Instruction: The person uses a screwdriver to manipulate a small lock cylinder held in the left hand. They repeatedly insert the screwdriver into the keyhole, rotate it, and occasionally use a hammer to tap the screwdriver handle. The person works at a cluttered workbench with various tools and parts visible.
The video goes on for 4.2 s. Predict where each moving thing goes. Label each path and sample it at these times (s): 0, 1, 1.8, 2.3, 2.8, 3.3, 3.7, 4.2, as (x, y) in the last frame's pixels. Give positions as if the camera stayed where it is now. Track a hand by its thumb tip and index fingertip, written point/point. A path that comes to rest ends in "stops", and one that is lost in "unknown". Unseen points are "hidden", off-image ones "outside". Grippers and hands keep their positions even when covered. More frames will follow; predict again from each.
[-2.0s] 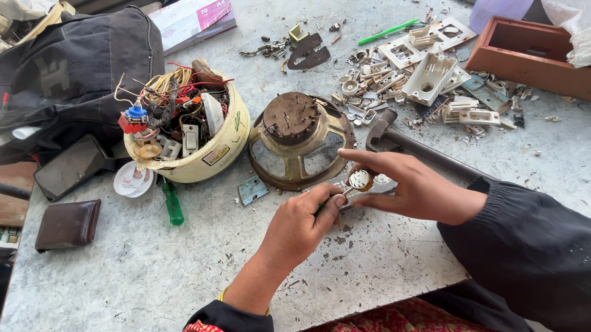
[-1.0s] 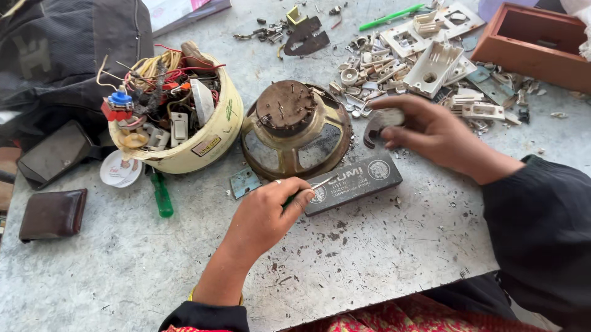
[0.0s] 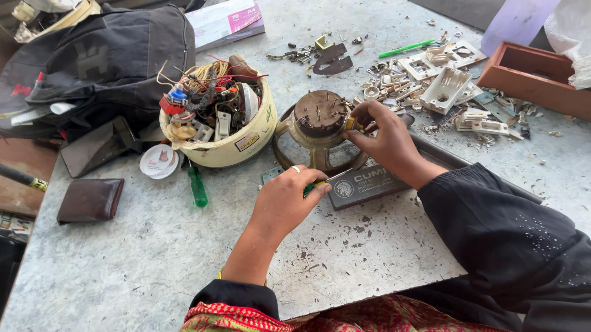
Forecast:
green-handled screwdriver: (316, 185) hidden (319, 173) (310, 185) (308, 157) (312, 165) (320, 170) (323, 170)
small yellow and metal lock cylinder: (351, 123) (344, 170) (348, 174) (356, 174) (362, 173) (355, 181) (349, 185) (351, 185)
left hand: (330, 188)/(324, 180) (338, 186)/(329, 154) (341, 196)/(335, 162) (298, 201)/(297, 185) (300, 169)/(292, 153) (317, 173)/(302, 154) (324, 184)/(309, 163) (325, 182)/(315, 160)
right hand: (345, 135)/(355, 117) (347, 187)/(345, 160) (357, 188)/(346, 162) (363, 184)/(348, 164) (368, 179)/(353, 162) (361, 196)/(350, 174) (353, 198)/(346, 177) (354, 199)/(345, 177)

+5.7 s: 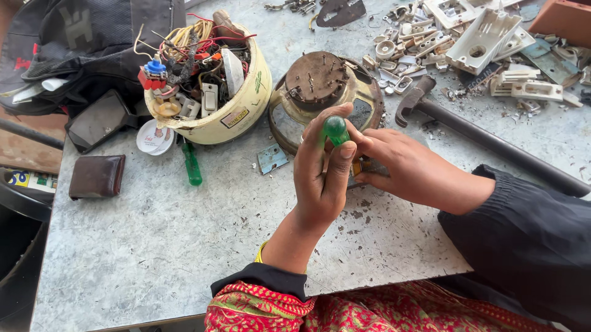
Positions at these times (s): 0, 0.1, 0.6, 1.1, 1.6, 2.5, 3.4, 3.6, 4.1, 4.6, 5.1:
green-handled screwdriver: (341, 138) (342, 139) (350, 144) (348, 150) (360, 156) (343, 122) (365, 120) (340, 111) (290, 127) (332, 141) (344, 145)
small yellow and metal lock cylinder: (357, 168) (358, 168) (358, 168) hidden hidden (355, 156) hidden hidden (347, 159) (356, 160) (357, 163)
left hand: (348, 143)/(346, 112) (351, 145)/(348, 112) (357, 149)/(357, 116) (357, 154)/(355, 120) (368, 157)/(370, 126) (352, 127)/(349, 100) (378, 124)/(379, 96) (349, 118)/(349, 97) (282, 119)/(276, 101) (340, 145)/(332, 118) (353, 150)/(351, 123)
right hand: (359, 185)/(341, 125) (358, 185)/(341, 134) (360, 182)/(353, 150) (360, 176)/(358, 154) (361, 172)/(354, 150) (358, 171)/(356, 148) (365, 163)/(357, 145) (353, 180)/(351, 144) (350, 173)/(340, 150) (360, 176)/(355, 147) (361, 178)/(346, 137)

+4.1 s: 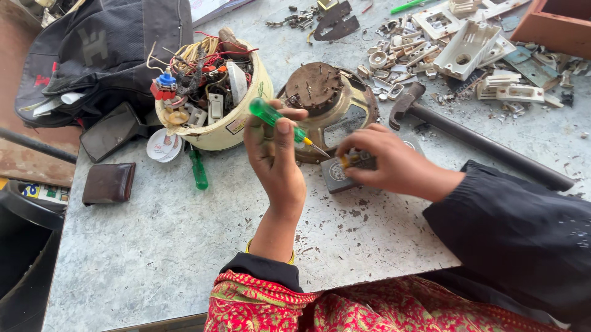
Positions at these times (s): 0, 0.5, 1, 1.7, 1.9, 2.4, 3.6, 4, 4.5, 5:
green-handled screwdriver: (291, 130) (331, 142) (341, 145) (333, 139) (333, 139) (333, 139) (334, 141) (335, 139) (338, 129) (343, 133)
left hand: (284, 123)/(278, 108) (338, 146)/(329, 122) (349, 150)/(346, 126) (342, 145)/(337, 116) (341, 145)/(336, 116) (344, 143)/(337, 115) (344, 145)/(335, 117) (344, 144)/(335, 116) (350, 142)/(345, 118) (352, 146)/(347, 118)
right hand: (348, 175)/(339, 154) (359, 178)/(352, 151) (359, 180)/(344, 141) (360, 179)/(352, 149) (359, 179)/(351, 148) (360, 177)/(351, 150) (360, 178)/(352, 150) (360, 176)/(352, 149) (360, 178)/(349, 146) (358, 174)/(348, 138)

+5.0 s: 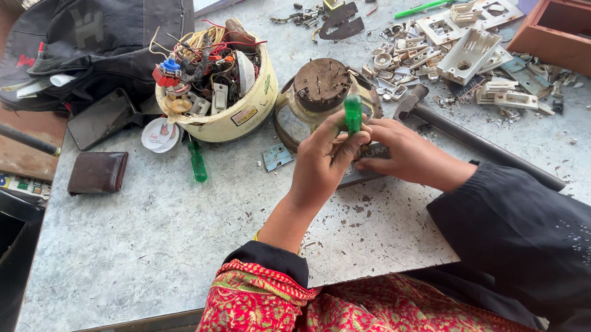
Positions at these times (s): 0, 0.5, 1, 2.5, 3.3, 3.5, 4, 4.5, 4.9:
green-handled screwdriver: (354, 124) (350, 124) (357, 129) (344, 117) (342, 116) (344, 115) stops
claw hammer with dark handle: (469, 138) (469, 138) (469, 138) (469, 138) (469, 138) (469, 138) (482, 138) (497, 122) (524, 38)
left hand: (362, 137)/(359, 110) (359, 137)/(354, 111) (364, 141)/(356, 113) (356, 129)/(348, 105) (351, 125)/(344, 104) (353, 126)/(347, 101) (357, 126)/(351, 101) stops
right hand: (361, 168)/(352, 133) (363, 167)/(353, 143) (362, 167)/(351, 143) (367, 171)/(354, 148) (361, 171)/(351, 146) (361, 170)/(353, 144) (434, 131)/(454, 99) (466, 108)/(473, 89) (497, 79)/outside

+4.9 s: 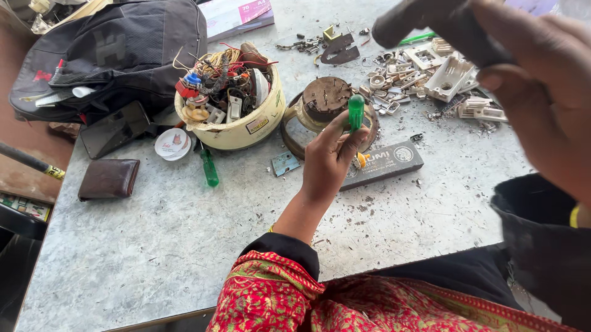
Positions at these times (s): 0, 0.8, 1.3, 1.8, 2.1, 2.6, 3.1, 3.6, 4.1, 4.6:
green-handled screwdriver: (356, 124) (359, 126) (345, 118) (330, 117) (337, 122) (350, 129) (352, 129) (356, 127) (363, 126) (365, 128)
small yellow and metal lock cylinder: (361, 160) (361, 160) (354, 148) (357, 152) (358, 164) (358, 163) (361, 159) (361, 159) hidden hidden
claw hammer with dark handle: (494, 51) (468, 82) (476, 139) (454, 149) stops
left hand: (365, 133)/(356, 110) (369, 139)/(361, 114) (354, 127)/(346, 111) (340, 122)/(335, 109) (347, 127)/(340, 111) (357, 134)/(354, 118) (361, 133)/(357, 120) (364, 134)/(360, 117) (371, 135)/(373, 120) (372, 140)/(376, 137)
right hand: (479, 78)/(468, 23) (446, 90)/(419, 65) (443, 132)/(435, 107) (355, 167)/(359, 142) (365, 176)/(355, 155) (365, 174)/(355, 150) (367, 173)/(356, 150) (365, 172)/(360, 156) (365, 172)/(362, 156) (366, 170)/(361, 150)

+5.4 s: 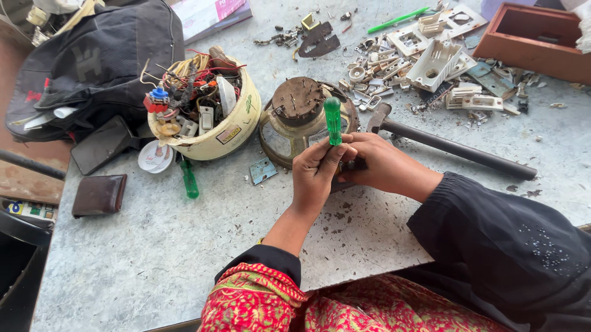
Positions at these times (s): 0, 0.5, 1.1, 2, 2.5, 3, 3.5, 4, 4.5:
green-handled screwdriver: (335, 136) (333, 132) (337, 130) (339, 142) (308, 131) (302, 139) (309, 140) (324, 137) (347, 142)
small yellow and metal lock cylinder: hidden (334, 176) (334, 176) (334, 176) (337, 156) (345, 153) (344, 160) (342, 167) hidden
claw hammer with dark handle: (446, 147) (446, 145) (425, 80) (443, 114) (456, 134) (459, 144) stops
left hand: (343, 147)/(349, 138) (342, 148)/(347, 137) (343, 146)/(349, 135) (345, 149)/(351, 139) (326, 139)/(320, 119) (324, 139)/(317, 132) (325, 141)/(321, 135) (337, 145)/(334, 134) (357, 154)/(352, 136)
right hand: (340, 180)/(339, 161) (404, 141)/(405, 121) (386, 89)/(371, 48) (407, 120)/(400, 94) (411, 134)/(414, 100) (372, 159)/(376, 131) (352, 169)/(343, 146) (350, 180)/(345, 157) (423, 141)/(424, 114)

